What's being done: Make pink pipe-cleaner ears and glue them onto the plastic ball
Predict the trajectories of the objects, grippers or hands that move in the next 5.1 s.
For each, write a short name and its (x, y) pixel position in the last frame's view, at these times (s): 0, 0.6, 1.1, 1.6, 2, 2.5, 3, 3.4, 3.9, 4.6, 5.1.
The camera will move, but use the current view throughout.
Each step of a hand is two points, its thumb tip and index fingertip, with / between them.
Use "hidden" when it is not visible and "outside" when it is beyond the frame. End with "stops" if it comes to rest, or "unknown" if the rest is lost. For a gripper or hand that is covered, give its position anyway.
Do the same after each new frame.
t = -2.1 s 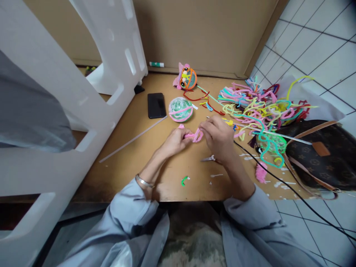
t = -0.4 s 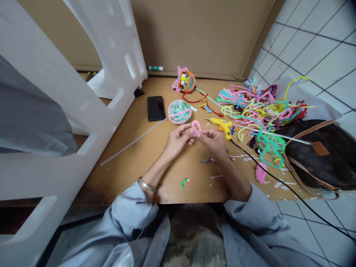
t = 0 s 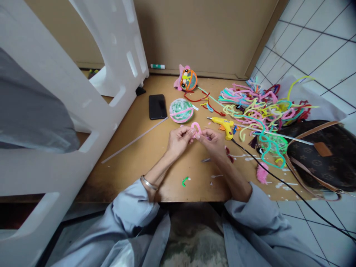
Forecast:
pink pipe-cleaner ear: (195, 130) (195, 128) (189, 125) (187, 124) (193, 138) (198, 135) (196, 129) (198, 129) (197, 130) (196, 129) (195, 128)
left hand: (198, 128)/(195, 137) (199, 129)/(196, 132) (194, 124)/(189, 130) (192, 125)/(188, 131) (195, 139)/(194, 143) (204, 138)/(199, 140) (201, 131)/(198, 134) (200, 129)/(200, 135) (199, 126)/(197, 134) (202, 130)/(197, 137) (202, 132)/(197, 133)
right hand: (192, 134)/(196, 138) (194, 131)/(196, 137) (197, 134)/(195, 136) stops

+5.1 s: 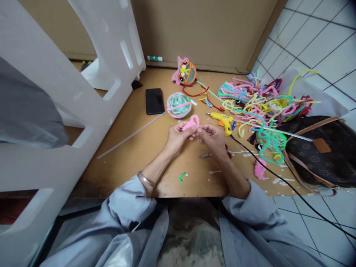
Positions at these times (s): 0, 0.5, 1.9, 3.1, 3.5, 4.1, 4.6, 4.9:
pink pipe-cleaner ear: (192, 123) (185, 120) (194, 128) (194, 129) (191, 125) (196, 128) (204, 137) (208, 138)
left hand: (200, 127)/(195, 128) (192, 123)/(187, 123) (203, 133)/(195, 133) (199, 126)/(194, 133) (199, 125)/(195, 128) (206, 127)/(199, 129) (219, 138)/(210, 140) (220, 140)/(213, 142)
right hand: (194, 128)/(196, 131) (204, 125)/(203, 125) (200, 130)/(198, 131) (193, 130)/(198, 135) (199, 129)/(201, 126) (204, 128)/(204, 128) (207, 134)/(206, 132) (209, 134)/(210, 131)

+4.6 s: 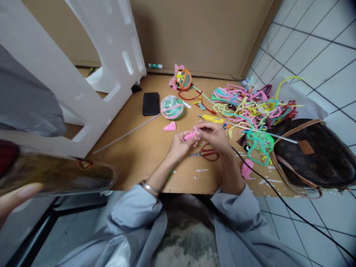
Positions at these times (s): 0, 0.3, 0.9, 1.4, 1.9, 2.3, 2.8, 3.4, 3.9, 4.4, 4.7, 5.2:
pink pipe-cleaner ear: (191, 136) (194, 136) (194, 137) (194, 134) (194, 135) (190, 130) (189, 129) (193, 131) stops
left hand: (204, 136)/(198, 139) (205, 139)/(201, 141) (206, 139)/(200, 143) (201, 136)/(198, 139) (201, 139)/(197, 139) (198, 131)/(193, 133) (197, 128)/(192, 132) (199, 130)/(195, 135) (196, 128)/(193, 130) stops
right hand: (193, 132)/(194, 131) (195, 133)/(197, 130) (196, 133)/(199, 133) (202, 123)/(199, 122) (199, 127)/(193, 129) (198, 129)/(192, 131) (191, 129)/(193, 126) (191, 129)/(202, 124) (193, 129)/(196, 132) stops

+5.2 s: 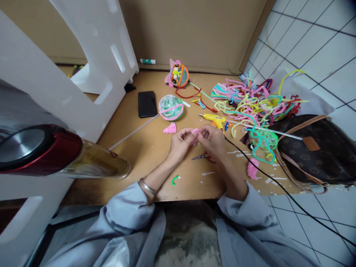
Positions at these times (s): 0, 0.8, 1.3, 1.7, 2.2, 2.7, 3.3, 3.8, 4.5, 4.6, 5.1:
left hand: (201, 132)/(197, 134) (201, 132)/(196, 135) (198, 131)/(194, 133) (195, 128)/(194, 133) (193, 128)/(189, 139) (195, 129)/(191, 138) (194, 130)/(192, 134) (188, 126)/(185, 128) (186, 126)/(186, 125) (186, 125)/(188, 127) (195, 128)/(191, 132)
right hand: (197, 133)/(198, 136) (197, 133)/(197, 137) (197, 133)/(195, 137) (199, 133)/(198, 137) (198, 134)/(198, 137) (199, 135)/(200, 137) (199, 131)/(201, 135) (195, 127)/(197, 135) (200, 124)/(200, 131) (200, 124)/(200, 131) (196, 126)/(197, 135)

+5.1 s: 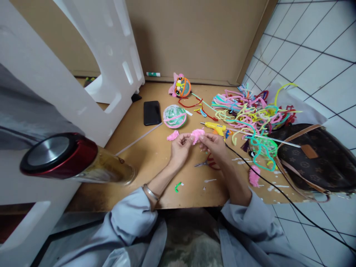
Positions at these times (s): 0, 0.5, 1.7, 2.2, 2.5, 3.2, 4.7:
pink pipe-cleaner ear: (197, 136) (198, 136) (198, 138) (200, 143) (200, 142) (199, 138) (198, 137)
right hand: (198, 134)/(200, 142) (198, 136)/(197, 140) (200, 135)/(200, 140) (202, 141)/(201, 145) (203, 141)/(200, 145) (200, 136)/(198, 134) (195, 141)/(199, 137)

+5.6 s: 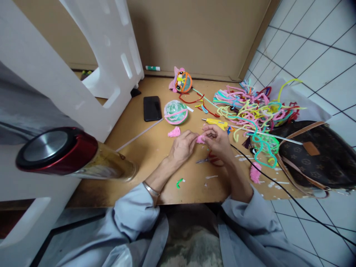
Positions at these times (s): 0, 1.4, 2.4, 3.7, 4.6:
pink pipe-cleaner ear: (201, 139) (203, 138) (196, 147) (217, 128) (207, 132)
clear plastic ball with green filling and pink trim: (176, 112) (176, 112) (177, 112) (195, 131) (193, 123)
left hand: (198, 138)/(201, 138) (196, 135)/(199, 138) (184, 121)/(175, 106) (193, 128)/(187, 118) (181, 123)/(192, 127)
right hand: (200, 137)/(204, 131) (201, 135)/(207, 131) (192, 146)/(195, 144) (220, 126)/(220, 121) (211, 130)/(210, 124)

